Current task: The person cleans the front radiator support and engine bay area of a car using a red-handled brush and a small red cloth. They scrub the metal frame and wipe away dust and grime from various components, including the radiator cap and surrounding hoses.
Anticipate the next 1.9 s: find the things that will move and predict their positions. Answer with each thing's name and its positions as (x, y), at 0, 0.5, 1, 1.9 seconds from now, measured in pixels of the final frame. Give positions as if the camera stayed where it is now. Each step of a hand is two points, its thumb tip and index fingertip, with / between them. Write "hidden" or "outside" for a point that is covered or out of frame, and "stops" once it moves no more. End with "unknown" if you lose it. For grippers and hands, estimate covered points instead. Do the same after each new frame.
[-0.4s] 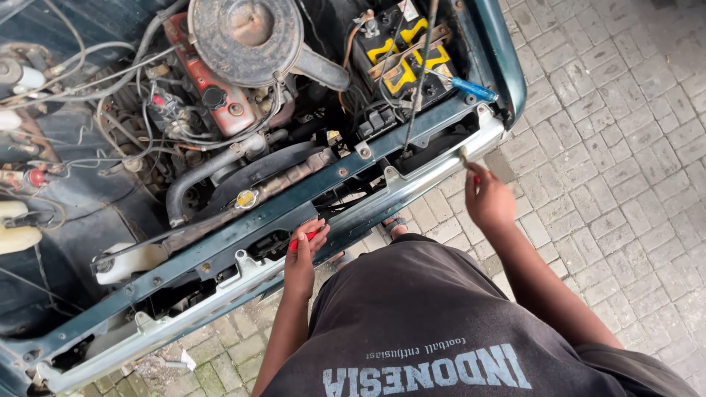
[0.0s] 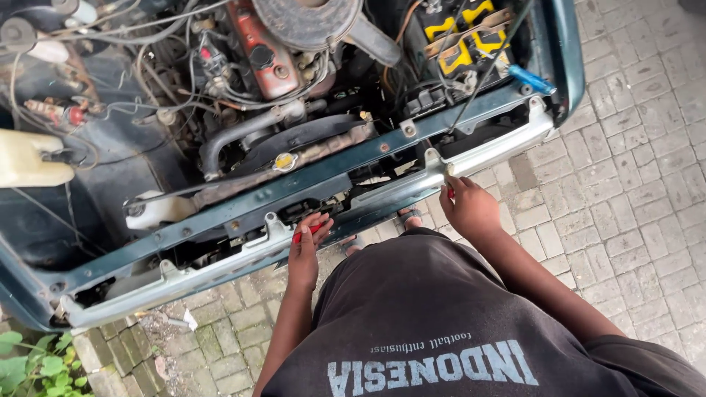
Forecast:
red-handled brush: (449, 184) (349, 235) (394, 211) (422, 196)
small red tool: (306, 233) (248, 269) (237, 268) (259, 249)
left hand: (300, 227)/(319, 215) (242, 266)/(260, 250) (231, 264)/(249, 250) (254, 245)/(273, 234)
right hand: (443, 191)/(447, 182) (353, 237)/(344, 230) (406, 209)/(397, 203) (444, 191)/(425, 192)

